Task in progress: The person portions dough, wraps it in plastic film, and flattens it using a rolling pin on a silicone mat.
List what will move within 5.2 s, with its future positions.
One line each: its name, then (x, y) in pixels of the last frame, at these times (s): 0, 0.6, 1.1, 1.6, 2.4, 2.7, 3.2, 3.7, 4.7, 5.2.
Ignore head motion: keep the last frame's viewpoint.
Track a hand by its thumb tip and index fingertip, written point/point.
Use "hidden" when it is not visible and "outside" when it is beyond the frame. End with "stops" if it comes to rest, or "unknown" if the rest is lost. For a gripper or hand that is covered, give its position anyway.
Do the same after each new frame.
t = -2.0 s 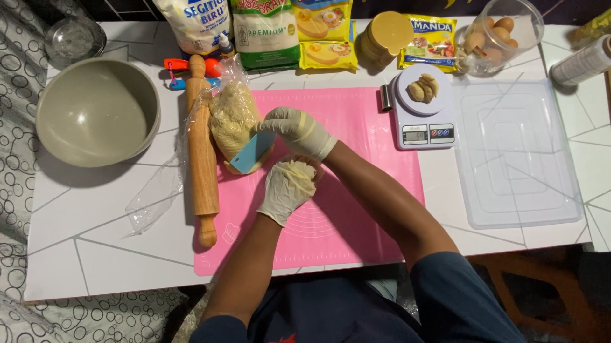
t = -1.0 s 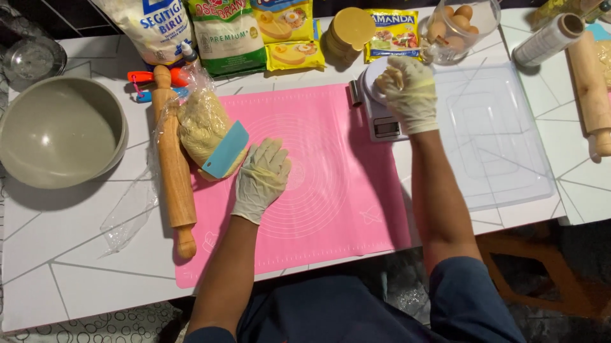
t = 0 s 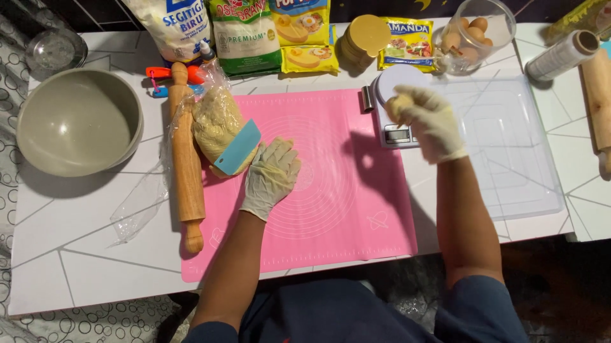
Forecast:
small dough portion: (398, 107) (367, 144) (341, 174) (360, 159) (340, 183) (332, 192) (344, 190) (355, 188) (356, 197) (370, 200)
right hand: (397, 110)/(395, 89) (325, 199)/(331, 158) (342, 172)/(334, 147) (357, 156)/(355, 148) (315, 228)/(325, 181) (331, 211)/(325, 178) (328, 209)/(318, 186) (352, 196)/(348, 183) (355, 207)/(358, 174) (357, 210)/(359, 192)

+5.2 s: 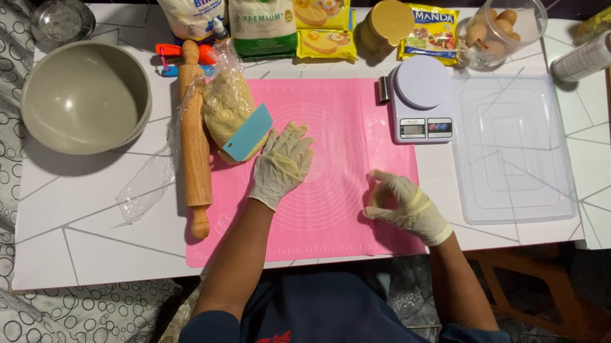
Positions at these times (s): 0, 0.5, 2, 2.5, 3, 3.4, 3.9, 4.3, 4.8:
small dough portion: (381, 196) (346, 188) (342, 196) (346, 188) (343, 192) (372, 164) (338, 202) stops
wooden rolling pin: (196, 140) (196, 140) (196, 139) (190, 143) (149, 153) (11, 208) (269, 150) (351, 180) (390, 174)
left hand: (312, 155)/(316, 135) (313, 156)/(317, 135) (213, 177)/(185, 166) (208, 183)/(183, 174) (191, 224)/(166, 225) (143, 259)/(68, 269) (253, 238)/(221, 209) (299, 224)/(302, 203) (253, 196)/(285, 175)
right hand: (367, 206)/(370, 187) (342, 199)/(341, 179) (331, 206)/(335, 178) (331, 202)/(349, 164) (342, 187)/(341, 178) (375, 164)/(369, 152) (343, 212)/(340, 186) (372, 164)/(372, 149) (432, 152)/(433, 142)

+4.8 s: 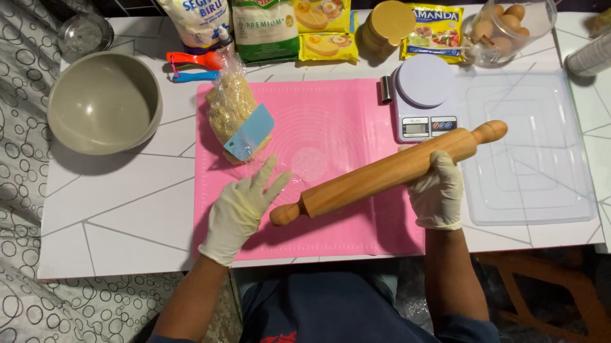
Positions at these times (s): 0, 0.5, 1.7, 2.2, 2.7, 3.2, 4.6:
wooden rolling pin: (390, 173) (393, 178) (337, 202) (333, 208) (337, 217) (337, 203) (339, 216)
clear plastic film: (272, 175) (180, 157) (164, 180) stops
left hand: (254, 195)/(283, 173) (158, 191)/(162, 180) (296, 226)/(285, 179) (298, 230)/(291, 199) (297, 233)/(291, 209) (298, 207)/(287, 198) (302, 239)/(295, 207)
right hand: (429, 150)/(431, 140) (438, 161)/(437, 151) (383, 199)/(396, 181) (380, 192)/(394, 193) (384, 216)/(388, 201) (383, 185)/(394, 185) (378, 231)/(381, 192)

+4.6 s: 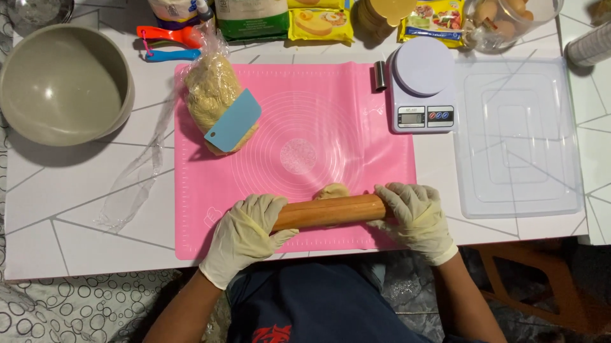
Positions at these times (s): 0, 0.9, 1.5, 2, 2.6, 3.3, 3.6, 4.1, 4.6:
wooden rolling pin: (329, 212) (322, 188) (324, 208) (311, 193) (317, 187) (321, 222) (321, 218) (324, 225) (326, 232)
left hand: (292, 235)/(284, 202) (286, 240)/(302, 229) (280, 261)/(288, 235) (295, 235)/(287, 228) (287, 176)/(272, 183) (294, 236)/(288, 225) (299, 239)/(284, 212) (300, 235)/(284, 193) (299, 224)/(283, 188)
right hand: (370, 226)/(374, 186) (339, 184)/(342, 160) (359, 216)/(351, 183) (340, 204)/(339, 171) (334, 176)/(337, 161) (345, 223)/(355, 211) (350, 226)/(354, 194) (359, 227)/(351, 200) (360, 226)/(359, 207)

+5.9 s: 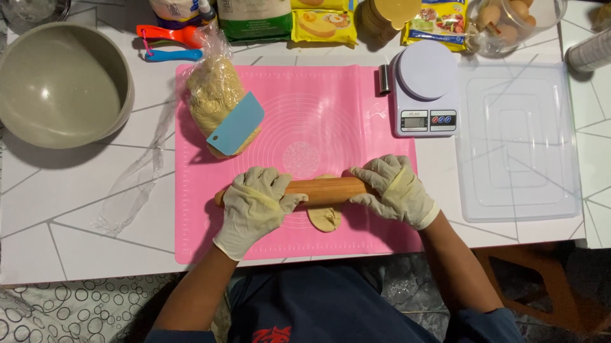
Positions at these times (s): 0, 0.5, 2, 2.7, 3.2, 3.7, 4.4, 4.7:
wooden rolling pin: (320, 191) (323, 208) (317, 177) (316, 175) (327, 156) (318, 169) (283, 198) (161, 161)
left hand: (301, 200)/(285, 188) (297, 218)/(294, 187) (323, 218)/(310, 216) (314, 230)/(311, 201) (312, 229)/(314, 205) (303, 228)/(309, 211) (261, 232)/(241, 197) (194, 199)/(137, 190)
right hand: (351, 202)/(351, 170) (350, 229)/(357, 188) (350, 194)/(354, 157) (357, 192)/(353, 154) (367, 189)/(364, 145) (360, 197)/(355, 160) (360, 221)/(370, 198) (373, 195)/(377, 184)

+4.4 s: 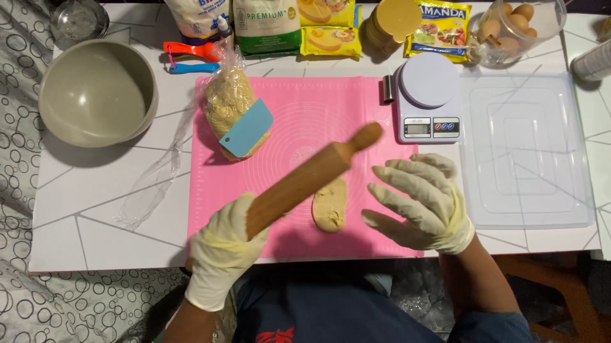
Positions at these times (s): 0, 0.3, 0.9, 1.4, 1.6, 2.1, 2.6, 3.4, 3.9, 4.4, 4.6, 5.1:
small dough portion: (329, 204) (329, 204) (329, 204) (329, 204) (325, 208) (327, 210) (330, 223) (365, 197) hidden hidden hidden (361, 191)
wooden rolling pin: (288, 193) (179, 156) (192, 159) (193, 165) stops
left hand: (267, 227)/(249, 192) (207, 194)/(157, 182) (211, 180)/(172, 159) (286, 195)/(285, 181) (311, 169)/(319, 145) (324, 161)/(333, 139) (323, 162)/(332, 137) (323, 159)/(332, 132) (326, 163)/(332, 137) stops
right hand: (358, 213)/(366, 189) (372, 191)/(375, 179) (378, 204)/(370, 186) (348, 190)/(337, 174) (332, 187)/(321, 171) (326, 206)/(328, 183) (322, 224)/(319, 202) (354, 203)/(359, 184) (335, 224)/(341, 183) (338, 210)/(344, 175) (345, 216)/(348, 190) (364, 195)/(366, 177)

